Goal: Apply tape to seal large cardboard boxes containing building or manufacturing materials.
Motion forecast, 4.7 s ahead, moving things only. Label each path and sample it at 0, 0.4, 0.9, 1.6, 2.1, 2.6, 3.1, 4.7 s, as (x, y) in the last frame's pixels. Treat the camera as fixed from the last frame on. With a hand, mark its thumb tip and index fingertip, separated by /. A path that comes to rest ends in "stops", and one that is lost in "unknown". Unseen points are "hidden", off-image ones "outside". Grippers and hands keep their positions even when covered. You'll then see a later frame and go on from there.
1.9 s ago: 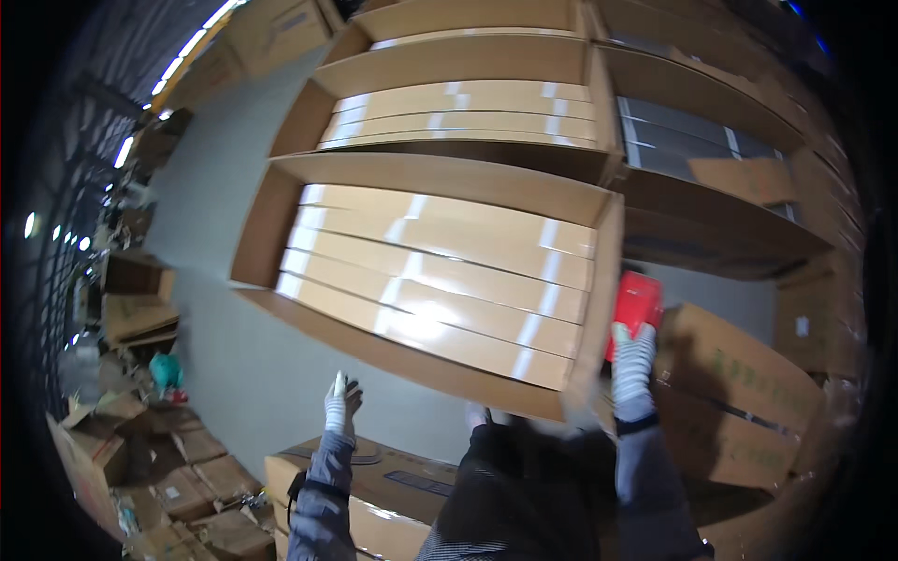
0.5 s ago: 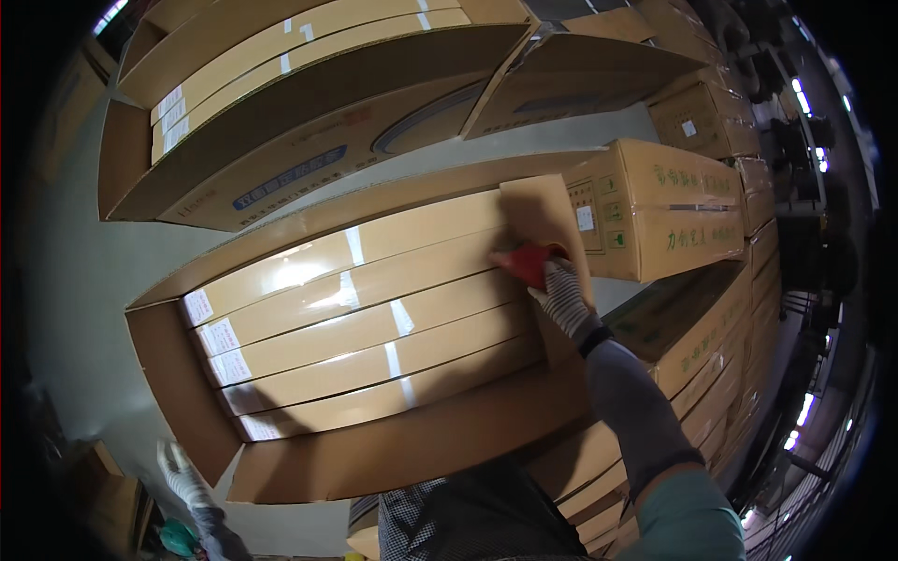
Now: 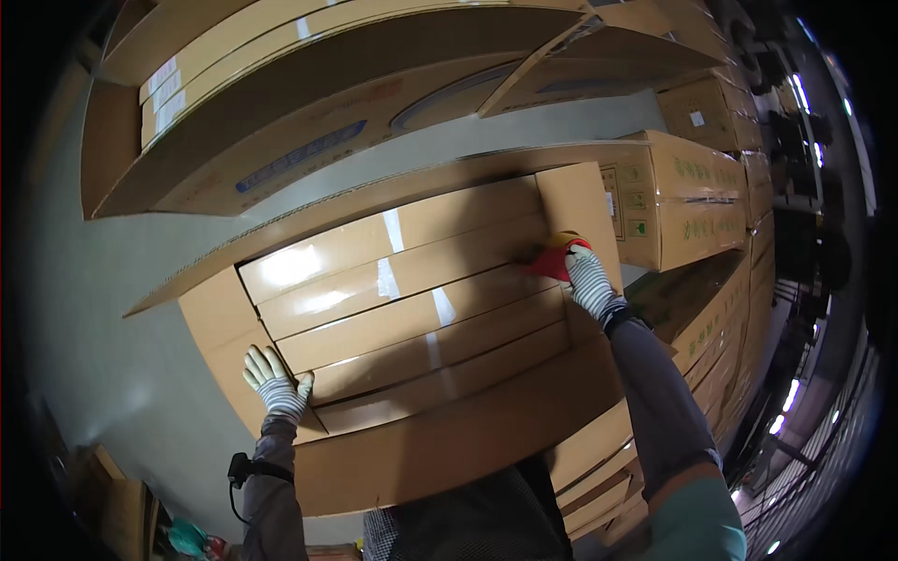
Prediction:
red tape dispenser: (556, 258) (580, 193) (551, 229) (413, 285) (441, 263) (440, 286) (457, 395) (318, 335)
large carton of tan packs: (400, 323) (389, 293) (409, 279) (400, 263) (417, 272) (426, 273) (412, 312) (424, 285)
left hand: (306, 379)/(262, 349) (267, 370)/(259, 348) (279, 348)/(235, 296) (366, 249)/(383, 242) (414, 195)/(416, 208) (385, 262)/(377, 226) (399, 343)/(379, 296) (288, 341)/(270, 324)
right hand: (562, 276)/(565, 258) (574, 213)/(578, 190) (566, 244)/(568, 232) (419, 320)/(417, 281) (438, 292)/(446, 279) (428, 289)/(437, 297) (465, 405)/(473, 395) (315, 351)/(342, 318)

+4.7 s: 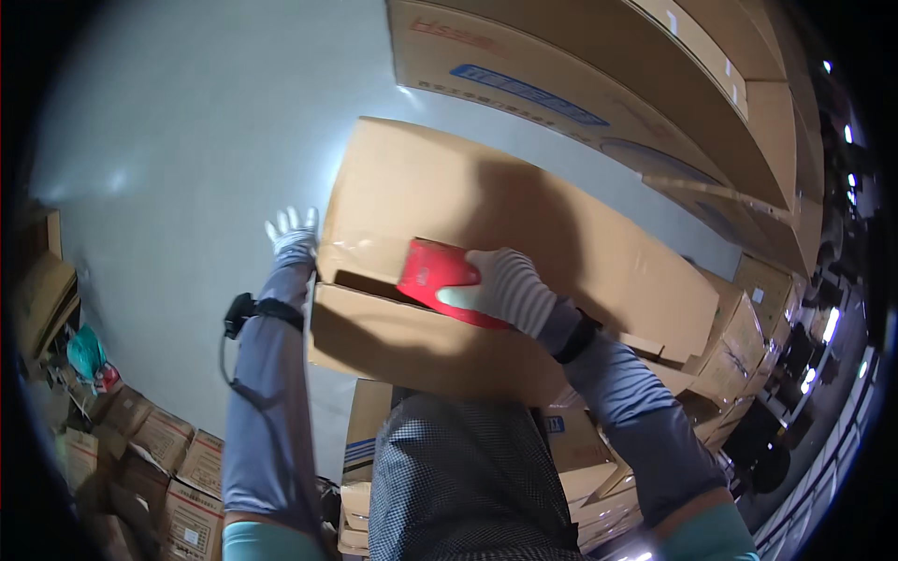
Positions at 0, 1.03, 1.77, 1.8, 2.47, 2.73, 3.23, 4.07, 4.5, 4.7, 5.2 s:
red tape dispenser: (443, 279) hidden (499, 366) (473, 366) (383, 331) (602, 356) (552, 384) (451, 429) (386, 411) (489, 417) (621, 395)
large carton of tan packs: (498, 273) (564, 304) (522, 293) (522, 293) (511, 290) (543, 306) (583, 309) (476, 295) (476, 295) (512, 309) (531, 303)
left hand: (316, 242)/(307, 210) (663, 324)/(675, 311) (416, 326)/(425, 319) (344, 300)/(359, 304) (322, 269)/(301, 227) (556, 325)/(563, 287) (661, 333)/(671, 319) (341, 405)/(341, 396) (216, 342)/(193, 350) (282, 343)/(254, 356) (570, 381)/(571, 371)
right hand: (442, 299)/(475, 275) (638, 327)/(641, 325) (520, 395)/(534, 363) (487, 392)/(504, 357) (407, 352)/(417, 334) (608, 370)/(614, 355) (634, 333)/(632, 332) (467, 454)/(474, 427) (398, 434)/(402, 415) (497, 441)/(503, 423) (612, 409)/(624, 400)

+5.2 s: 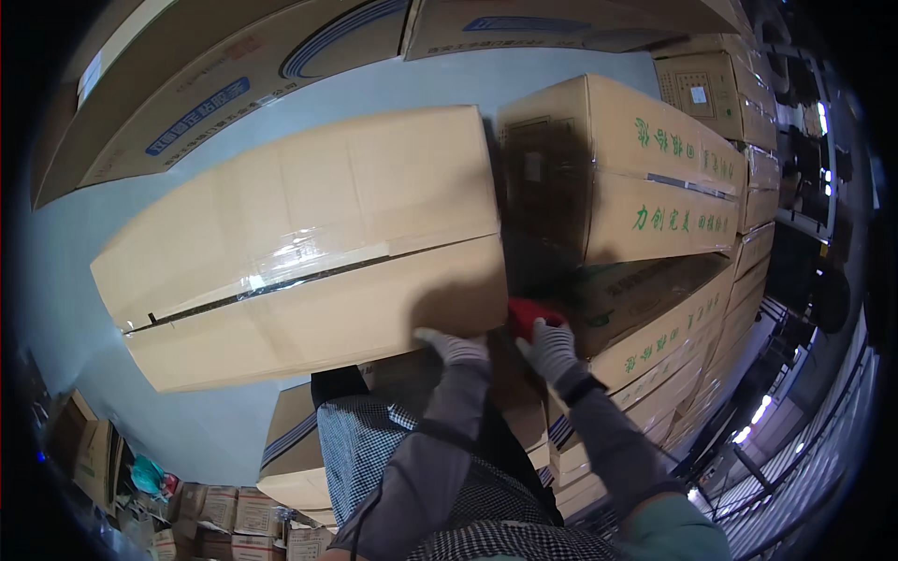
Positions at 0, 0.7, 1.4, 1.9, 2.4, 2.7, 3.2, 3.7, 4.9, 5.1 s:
red tape dispenser: (532, 318) (459, 224) (112, 331) (101, 222) (137, 216) (488, 75) (389, 57) (264, 100) (133, 298) (164, 335)
large carton of tan packs: (316, 259) (244, 288) (156, 301) (156, 301) (206, 278) (274, 246) (257, 266) (259, 264) (258, 364) (444, 325)
left hand: (414, 326)/(442, 307) (188, 380)/(203, 388) (93, 352)/(105, 319) (97, 261)/(104, 264) (118, 239)/(109, 232) (365, 123)/(364, 92) (300, 135)/(290, 145) (102, 260)/(97, 254) (136, 346)/(135, 341) (143, 385)/(147, 378)
right hand: (521, 343)/(542, 323) (459, 220)/(471, 212) (106, 348)/(119, 320) (92, 222)/(107, 220) (118, 222)/(140, 192) (452, 75)/(472, 62) (395, 78)/(412, 59) (276, 123)/(287, 111) (134, 306)/(138, 299) (163, 349)/(168, 341)

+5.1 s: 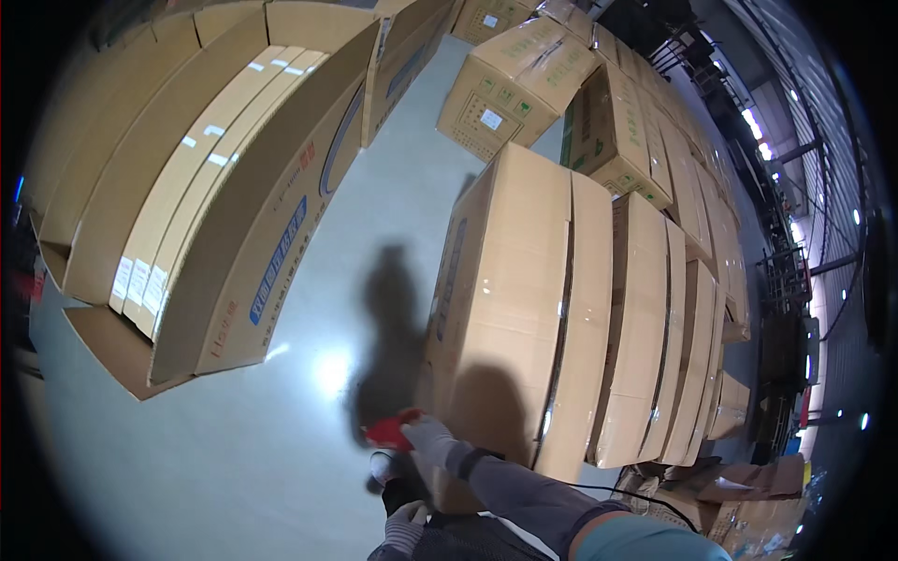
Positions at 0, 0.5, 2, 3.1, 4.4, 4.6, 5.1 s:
red tape dispenser: (394, 431) (436, 384) (544, 99) outside outside outside outside
large carton of gray packs: (410, 49) (410, 49) (410, 49) (410, 49) (418, 20) (417, 19) outside
flat printed cardboard sheet: (384, 3) (384, 3) (384, 3) (384, 3) (384, 3) (427, 5) (433, 4)
left hand: (414, 508)/(410, 503) (323, 512)/(324, 508) unknown
right hand: (405, 444)/(403, 431) (445, 399)/(450, 385) (535, 99)/(545, 108) outside (491, 2)/outside (490, 2)/outside outside

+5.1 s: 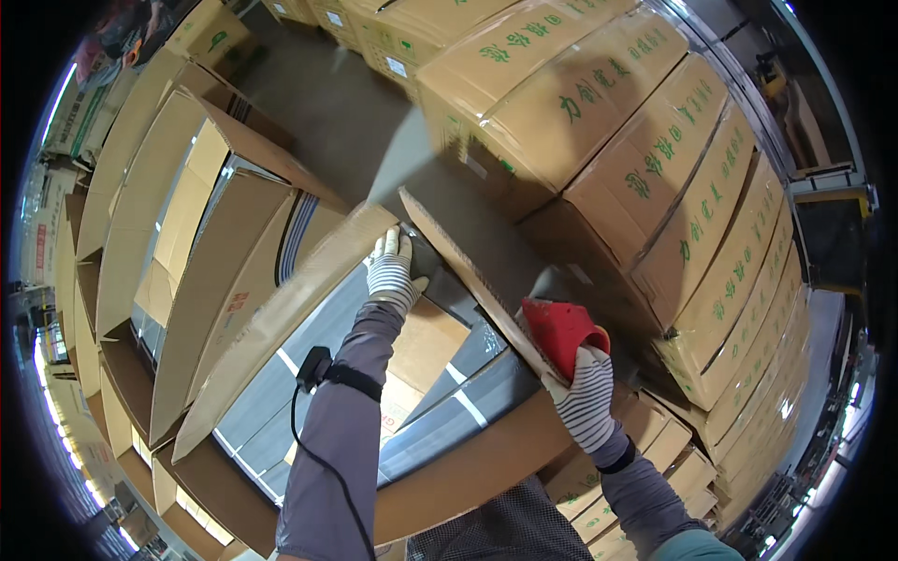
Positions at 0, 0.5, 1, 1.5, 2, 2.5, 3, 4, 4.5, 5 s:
red tape dispenser: (563, 334) (499, 282) (443, 322) (482, 311) (446, 329) (441, 324) (443, 315) (423, 319) (443, 291) (439, 298)
large carton of gray packs: (379, 393) (349, 400) (343, 420) (335, 424) (337, 422) (353, 414) (340, 425) (371, 406) (380, 414) (383, 410)
flat printed cardboard sheet: (407, 362) (368, 399) (328, 409) (324, 434) (330, 425) (319, 432) (302, 447) (271, 474) stops
left hand: (424, 289)/(406, 238) (428, 361)/(387, 326) (378, 418)/(349, 376) (330, 427)/(313, 403) (367, 453)/(359, 440) (375, 435)/(346, 400) (373, 437)/(342, 410) (264, 504)/(256, 502) (321, 494)/(280, 489) (319, 463)/(284, 451)
right hand: (551, 381)/(575, 349) (506, 330)/(514, 288) (462, 353)/(454, 319) (490, 350)/(495, 313) (459, 366)/(451, 330) (457, 361)/(449, 321) (459, 344)/(455, 312) (444, 345)/(443, 318) (458, 328)/(451, 286) (452, 337)/(450, 282)

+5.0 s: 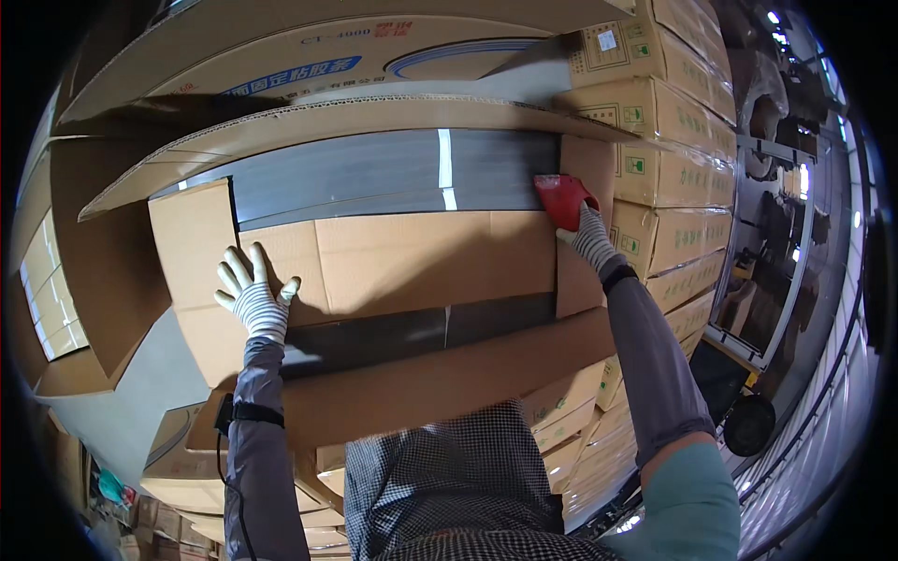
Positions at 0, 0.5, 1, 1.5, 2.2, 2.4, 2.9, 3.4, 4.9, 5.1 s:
red tape dispenser: (564, 201) (573, 201) (549, 248) (609, 249) (522, 210) (534, 204) (593, 78) (517, 215) (432, 214) (438, 212)
large carton of gray packs: (386, 259) (375, 239) (351, 258) (393, 243) (374, 240) (382, 234) (402, 180) (384, 223) (412, 188) (410, 187)
flat printed cardboard sheet: (400, 262) (400, 262) (400, 262) (401, 230) (393, 243) (403, 238) (390, 239) hidden hidden hidden
left hand: (292, 287)/(250, 247) (268, 299)/(241, 256) (294, 320)/(228, 300) (410, 261)/(401, 207) (372, 282)/(390, 240) (378, 267)/(399, 228) (170, 133)/(158, 118) (313, 254)/(296, 182) (418, 126)/(412, 110) (372, 93)/(367, 93)
right hand: (554, 233)/(578, 197) (563, 237)/(590, 209) (547, 269)/(575, 262) (582, 269)/(611, 259) (509, 235)/(526, 217) (519, 229)/(539, 214) (605, 113)/(618, 87) (525, 243)/(522, 218) (427, 212)/(434, 223) (415, 210)/(423, 220)

